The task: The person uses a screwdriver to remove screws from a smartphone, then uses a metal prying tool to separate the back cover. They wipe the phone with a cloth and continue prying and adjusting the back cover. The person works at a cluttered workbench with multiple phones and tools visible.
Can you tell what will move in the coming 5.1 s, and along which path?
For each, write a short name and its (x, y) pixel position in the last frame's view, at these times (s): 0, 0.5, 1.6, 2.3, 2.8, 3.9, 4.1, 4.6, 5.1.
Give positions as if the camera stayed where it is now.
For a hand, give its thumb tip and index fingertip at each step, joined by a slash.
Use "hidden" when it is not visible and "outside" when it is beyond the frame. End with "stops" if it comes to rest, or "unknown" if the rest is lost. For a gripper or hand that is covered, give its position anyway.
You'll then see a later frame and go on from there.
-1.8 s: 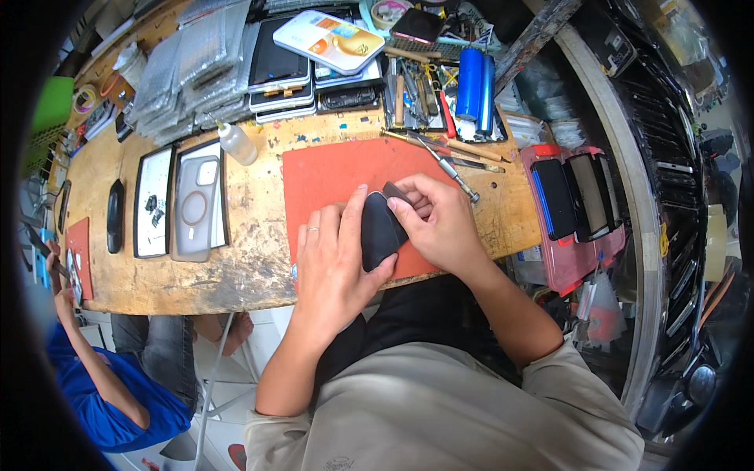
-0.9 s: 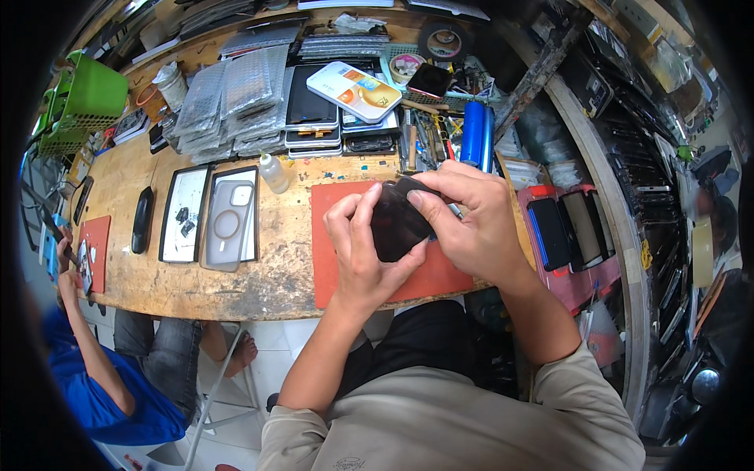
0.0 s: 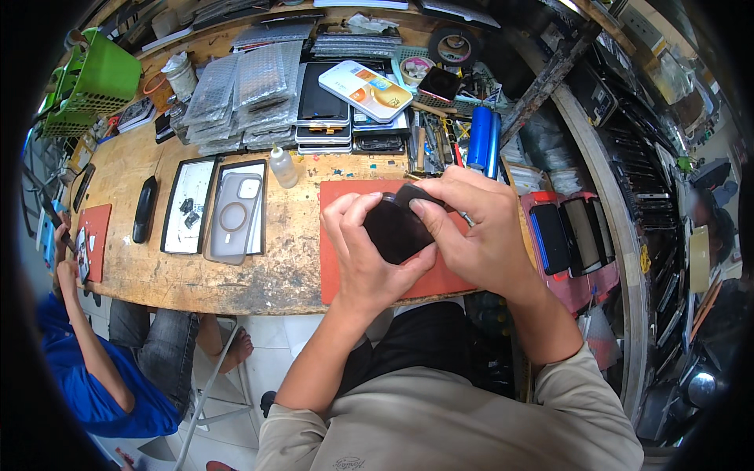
dark purple smartphone: (397, 230) (397, 234) (374, 252) (379, 249) (369, 239) (390, 258) (391, 246) (413, 267) (415, 279)
left hand: (422, 241)/(375, 192) (418, 241)/(385, 202) (400, 257)/(354, 237) (398, 261)/(356, 239) (413, 256)/(319, 226) (410, 308)/(395, 203) (422, 276)/(384, 191) (428, 285)/(410, 228) (434, 305)/(406, 247)
right hand: (421, 207)/(415, 188) (410, 209)/(400, 193) (426, 215)/(423, 200) (407, 266)/(402, 257) (414, 258)/(411, 250) (405, 224)/(406, 220) (399, 213)/(398, 209) (437, 265)/(406, 242) (439, 281)/(423, 279)

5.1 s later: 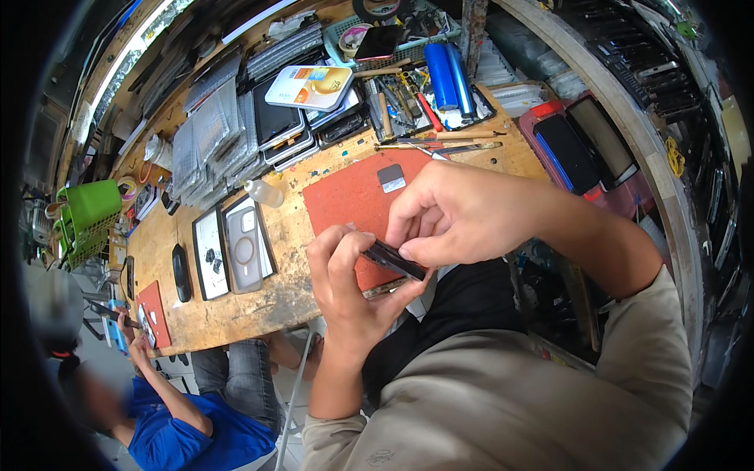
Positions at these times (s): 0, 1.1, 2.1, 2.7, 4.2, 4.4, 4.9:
dark purple smartphone: (392, 259) (347, 250) (317, 266) (312, 258) (325, 263) (321, 264) (315, 262)
left hand: (431, 276)/(366, 233) (397, 271)/(306, 230) (354, 276)/(272, 251) (345, 279)/(277, 247) (339, 280)/(284, 256) (349, 270)/(289, 255) (355, 283)/(288, 258)
right hand: (414, 255)/(402, 257) (390, 262)/(364, 246) (371, 277)/(349, 259) (361, 275)/(346, 261) (385, 261)/(379, 256) (375, 263)/(370, 253) (355, 271)/(347, 258)

